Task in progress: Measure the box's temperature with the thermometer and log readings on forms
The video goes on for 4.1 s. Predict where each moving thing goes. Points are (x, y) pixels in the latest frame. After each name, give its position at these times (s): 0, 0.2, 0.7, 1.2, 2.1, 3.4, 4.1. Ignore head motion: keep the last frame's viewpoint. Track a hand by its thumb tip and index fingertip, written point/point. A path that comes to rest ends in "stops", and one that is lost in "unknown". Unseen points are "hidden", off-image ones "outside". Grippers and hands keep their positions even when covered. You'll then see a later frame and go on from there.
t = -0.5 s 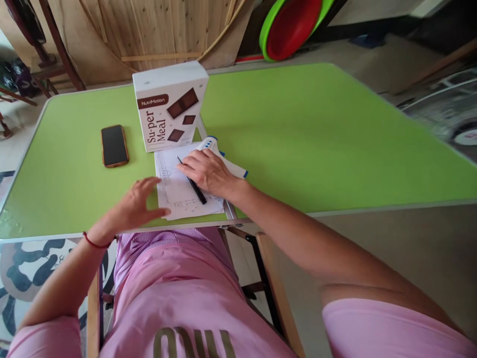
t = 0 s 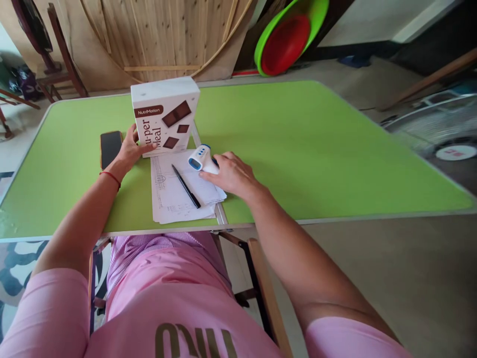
white Super Meal box: (165, 119) (165, 119) (162, 114) (128, 139) (132, 165) (128, 164) (127, 166)
white and blue infrared thermometer: (205, 161) (204, 160) (204, 156) (206, 154) (173, 243) (154, 226) (156, 226)
left hand: (157, 144)/(144, 121) (159, 146)/(145, 124) (157, 140)/(140, 119) (130, 158)/(128, 147) (134, 183)/(132, 167) (136, 187)/(134, 168) (136, 187)/(133, 170)
right hand: (201, 173)/(211, 165) (201, 171)/(209, 166) (199, 166)/(208, 162) (201, 163)/(209, 159) (162, 245)/(164, 229) (145, 233)/(155, 239) (145, 234)/(152, 228)

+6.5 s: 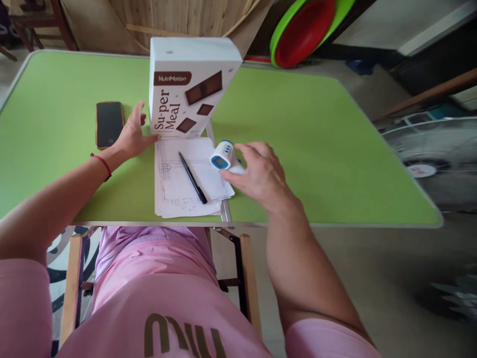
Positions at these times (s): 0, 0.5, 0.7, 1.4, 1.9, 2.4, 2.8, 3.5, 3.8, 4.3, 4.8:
white and blue infrared thermometer: (227, 158) (236, 163) stops
black pen: (193, 178) (202, 177) (205, 176) (212, 186) (209, 186) (211, 185) (210, 185) (208, 184) (204, 183) (209, 182) (209, 182)
left hand: (159, 140)/(150, 107) (180, 230)/(171, 198) (176, 229)/(172, 197) (173, 223)/(172, 195) (173, 224)/(173, 194) (172, 225)/(172, 194) (174, 222)/(173, 193) (170, 223)/(170, 193) stops
right hand: (219, 170)/(226, 155) (200, 171)/(184, 166) (194, 179)/(192, 167) (176, 183)/(176, 185) (174, 183)/(175, 186) (175, 183)/(177, 186) (174, 183)/(177, 187) (174, 181)/(173, 184) (172, 180)/(174, 184) (176, 179)/(176, 183) (178, 179)/(177, 184)

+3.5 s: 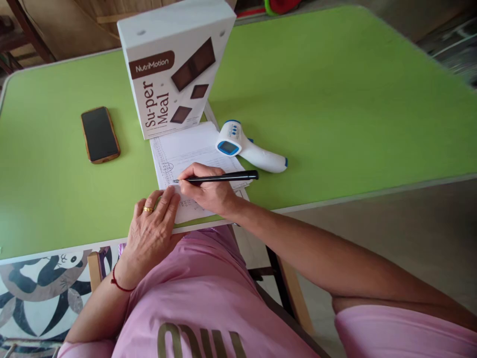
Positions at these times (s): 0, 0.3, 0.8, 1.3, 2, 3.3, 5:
white Super Meal box: (176, 72) (176, 72) (176, 72) (176, 72) (176, 72) (176, 72) (200, 173)
white and blue infrared thermometer: (246, 147) (246, 147) (246, 147) (246, 147) (246, 147) (246, 147) (257, 245)
left hand: (184, 226)/(179, 195) (185, 227)/(176, 194) (185, 227)/(176, 195) (187, 227)/(177, 195) (186, 226)/(177, 196) (184, 226)/(177, 196) (167, 184)/(152, 162)
right hand: (179, 182)/(179, 185) (178, 182)/(180, 185) (182, 180)/(183, 184) (184, 180)/(184, 184) (182, 180)/(182, 185) (183, 180)/(182, 183) (224, 272)/(217, 246)

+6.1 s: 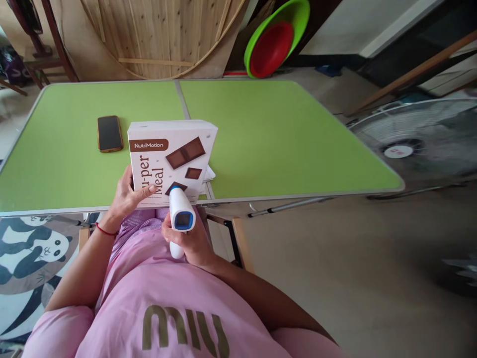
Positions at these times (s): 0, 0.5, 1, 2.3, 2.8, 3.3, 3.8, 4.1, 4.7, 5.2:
white Super Meal box: (171, 162) (170, 162) (170, 161) hidden hidden (168, 116) stops
white and blue infrared thermometer: (180, 216) (180, 216) (179, 217) (194, 151) (195, 158) (198, 160) stops
black pen: hidden hidden hidden (173, 175) (173, 175) (171, 172) (187, 178) (194, 175) (194, 183) (193, 185)
right hand: (159, 234)/(167, 232) (158, 234)/(169, 232) (158, 233)/(167, 233) (192, 165)/(199, 160) (194, 171)/(199, 164) (169, 168)/(164, 162) (166, 171)/(166, 169) (167, 177)/(166, 179) (164, 183)/(167, 187) (163, 184)/(166, 188)

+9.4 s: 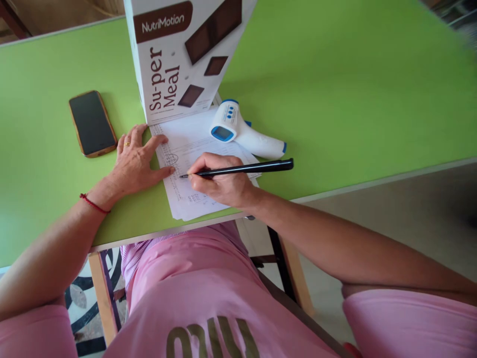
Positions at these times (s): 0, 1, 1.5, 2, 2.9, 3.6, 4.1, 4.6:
white Super Meal box: (185, 48) (185, 48) (178, 56) outside (181, 137) stops
white and blue infrared thermometer: (241, 129) (241, 129) (220, 132) (230, 123) (235, 228) (231, 228) (228, 225) (226, 224)
black pen: (238, 170) (211, 171) stops
left hand: (170, 171)/(167, 143) (157, 160)/(151, 147) (166, 118)/(145, 75) (168, 120)/(147, 93) (169, 186)/(138, 160) stops
right hand: (184, 176)/(190, 179) (213, 144)/(192, 142) (217, 146)/(230, 119) (223, 134)/(231, 122) (200, 247)/(194, 214) (194, 243)/(201, 242) (193, 244)/(197, 233) (192, 245)/(195, 232)

